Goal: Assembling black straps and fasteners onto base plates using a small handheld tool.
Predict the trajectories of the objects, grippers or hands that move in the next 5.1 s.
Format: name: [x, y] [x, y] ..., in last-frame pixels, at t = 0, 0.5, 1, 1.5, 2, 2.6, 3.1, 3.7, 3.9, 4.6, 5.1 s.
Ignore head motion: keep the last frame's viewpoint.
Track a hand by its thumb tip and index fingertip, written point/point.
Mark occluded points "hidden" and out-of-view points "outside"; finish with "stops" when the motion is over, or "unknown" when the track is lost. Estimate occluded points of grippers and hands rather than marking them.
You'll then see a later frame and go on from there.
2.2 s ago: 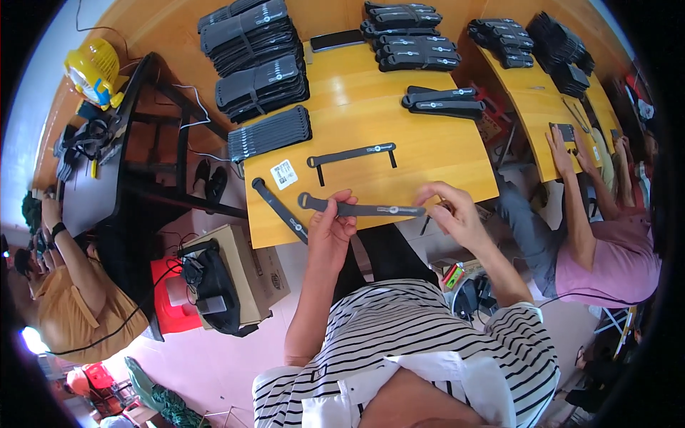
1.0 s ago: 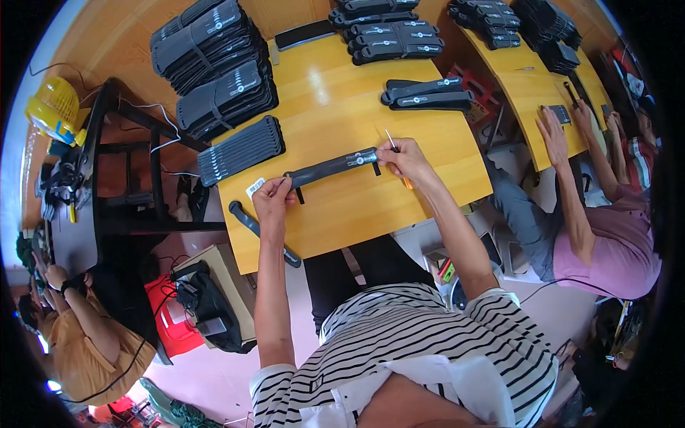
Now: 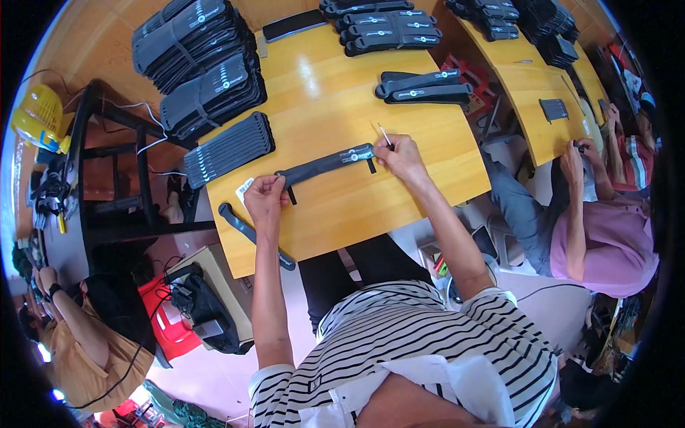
thin stack of black straps: [250, 233] [250, 233] [250, 233] [250, 233] [250, 233] [250, 233] [250, 233] [251, 237] [259, 250] [292, 275] [271, 272]
small orange-handled screwdriver: [391, 147] [389, 144] [389, 144] [387, 143] [388, 143] [384, 143] [383, 138] [421, 210] [417, 218] [398, 250] [380, 280]
left hand: [281, 177]/[281, 180] [281, 176]/[280, 181] [280, 175]/[280, 179] [281, 174]/[279, 180] [281, 173]/[279, 179] [280, 172]/[278, 180] [277, 171]/[270, 176] [259, 233]/[249, 243] [265, 245]/[263, 249] [296, 255]/[294, 254] [302, 260]/[312, 249]
right hand: [376, 150]/[377, 154] [375, 148]/[378, 155] [376, 148]/[378, 155] [376, 148]/[377, 153] [375, 148]/[377, 151] [375, 146]/[378, 148] [375, 142]/[378, 144] [407, 211]/[406, 214] [367, 250]/[367, 245] [338, 291]/[330, 271] [361, 254]/[348, 249]

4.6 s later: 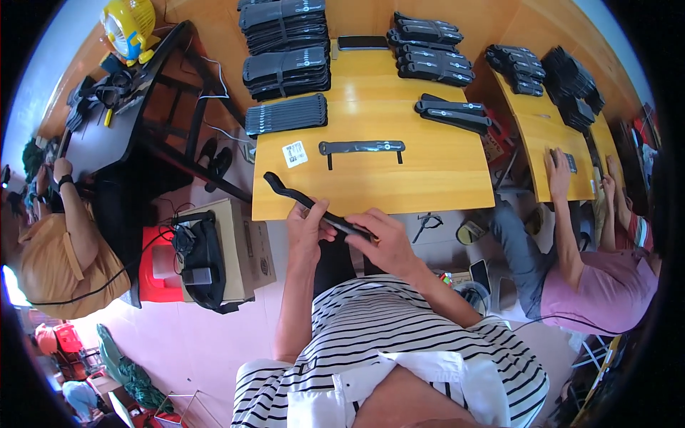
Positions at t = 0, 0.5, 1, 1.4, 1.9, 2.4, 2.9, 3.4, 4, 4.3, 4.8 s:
thin stack of black straps: [317, 209] [301, 200] [292, 200] [291, 200] [292, 201] [304, 247] [307, 251] [313, 194] [321, 203] [327, 197] [332, 201]
small orange-handled screwdriver: [410, 222] [391, 234] [376, 227] [376, 225] [376, 224] [385, 243] [390, 240] [375, 228] [369, 230] [374, 232] [377, 234]
left hand: [324, 199]/[320, 203] [329, 201]/[338, 198] [331, 203]/[340, 200] [335, 204]/[341, 198] [339, 205]/[343, 198] [356, 218]/[348, 202] [358, 221]/[354, 206] [338, 209]/[352, 217] [344, 225]/[351, 217] [353, 228]/[357, 218] [356, 231]/[361, 223]
right hand: [351, 240]/[350, 216] [381, 203]/[370, 201] [374, 230]/[363, 206] [372, 230]/[360, 204] [372, 229]/[361, 205] [372, 224]/[361, 202] [375, 222]/[366, 205] [375, 234]/[362, 215] [371, 232]/[355, 216] [375, 239]/[358, 222] [376, 236]/[358, 219]

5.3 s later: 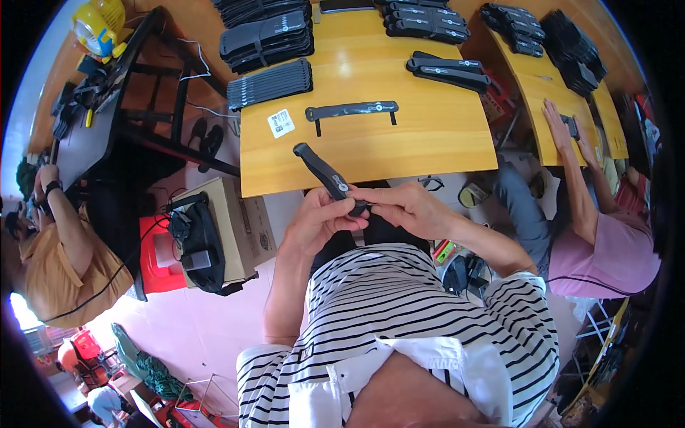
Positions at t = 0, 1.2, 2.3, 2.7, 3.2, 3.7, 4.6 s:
thin stack of black straps: [329, 178] [332, 177] [384, 198] [291, 189] [278, 165] [268, 159] [268, 159]
black strap with white logo: hidden hidden [415, 133] [439, 4] [421, 80] [349, 163] [354, 127]
small orange-handled screwdriver: [375, 205] [397, 210] hidden hidden hidden hidden [417, 133]
left hand: [349, 200]/[359, 193] [366, 215]/[369, 196] [361, 245]/[368, 252] [298, 232]/[310, 232] [290, 184]/[318, 198] [327, 147]/[352, 147] [310, 127]/[314, 127]
right hand: [377, 205]/[351, 187] [383, 205]/[364, 202] [443, 93]/[446, 94] [502, 27]/[507, 29] [484, 100]/[488, 100] [417, 180]/[412, 172] [401, 123]/[403, 128]

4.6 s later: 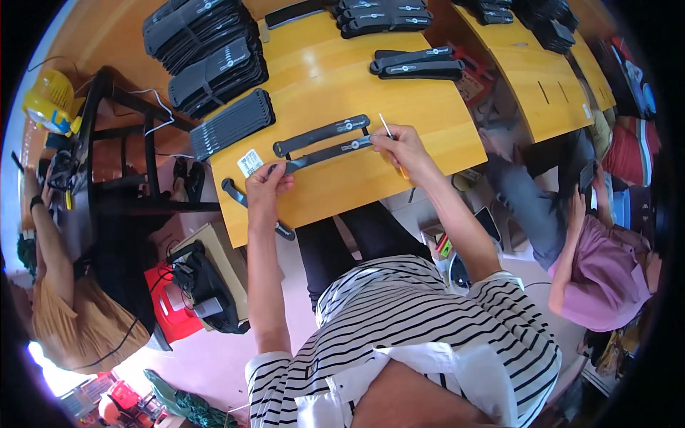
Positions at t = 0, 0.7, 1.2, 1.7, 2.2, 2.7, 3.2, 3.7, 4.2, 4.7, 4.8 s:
black strap with white logo: [326, 154] [336, 151] [326, 140] stops
small orange-handled screwdriver: [394, 147] [392, 134] [390, 127] [392, 125] [389, 125] [388, 123] [385, 123] stops
left hand: [281, 164]/[285, 161] [289, 170]/[290, 162] [281, 152]/[280, 152] stops
right hand: [375, 140]/[377, 144] [386, 144]/[388, 143] [372, 129]/[374, 132] [373, 127]/[376, 132] [372, 128]/[377, 132] [372, 126]/[378, 131] stops

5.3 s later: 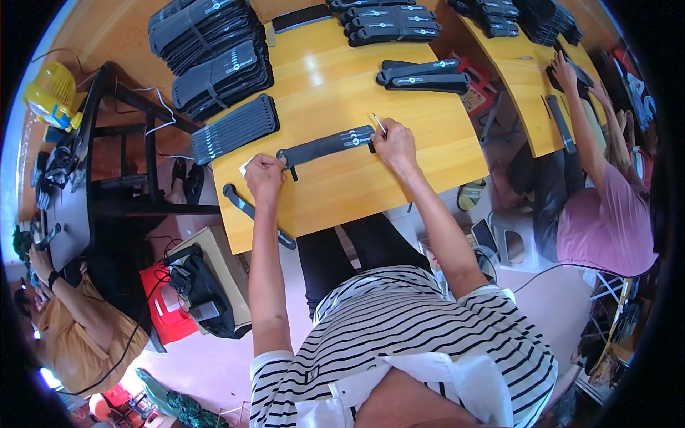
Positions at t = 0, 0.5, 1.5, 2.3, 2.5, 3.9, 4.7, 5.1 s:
thin stack of black straps: [253, 213] [253, 213] [253, 213] [251, 220] [260, 224] [246, 242] stops
small orange-handled screwdriver: [384, 132] [364, 150] [380, 141] hidden hidden [340, 251] stops
left hand: [281, 160]/[276, 164] [338, 169]/[322, 138] [348, 176]/[321, 140] [270, 220]/[254, 226] [278, 222]/[273, 225] [289, 240]/[280, 225] stops
right hand: [377, 134]/[382, 135] [367, 151]/[363, 134] [373, 146]/[374, 130] [365, 200]/[360, 190] [337, 235]/[334, 220] [341, 254]/[318, 224] [342, 248]/[328, 225] [342, 249]/[335, 238]

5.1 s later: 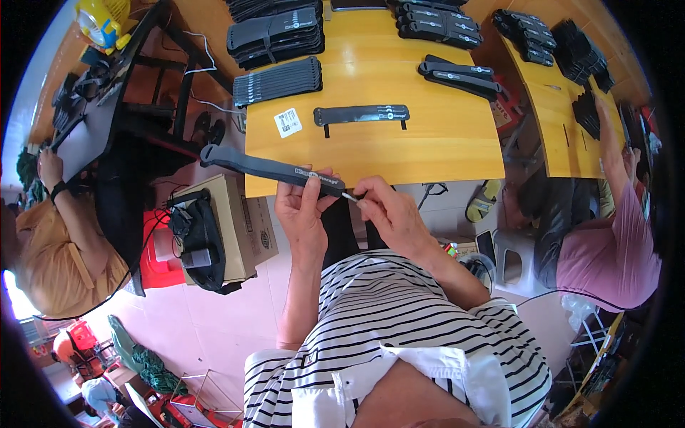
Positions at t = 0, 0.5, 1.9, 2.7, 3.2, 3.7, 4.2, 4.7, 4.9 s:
thin stack of black straps: [275, 170] [280, 170] [281, 180] [314, 171] [316, 178] [352, 191] [379, 196] [380, 225] [353, 244]
black strap with white logo: hidden hidden hidden hidden hidden hidden [384, 201] [440, 156] [507, 70]
small orange-handled screwdriver: [359, 201] [360, 201] [367, 196] hidden hidden hidden [410, 202] [477, 158] [538, 119]
left hand: [312, 178]/[309, 165] [316, 179]/[312, 165] [323, 187]/[315, 170] [334, 188]/[339, 177] [343, 207]/[343, 186] [358, 229]/[368, 205] [365, 228]/[379, 222] [359, 249]/[364, 254] [326, 266]/[332, 272]
right hand: [364, 202]/[360, 189] [364, 203]/[361, 199] [369, 193]/[356, 184] [368, 206]/[351, 190] [366, 195]/[354, 200] [368, 223]/[372, 231] [391, 188]/[395, 201] [486, 108]/[488, 121] [554, 90]/[554, 104]

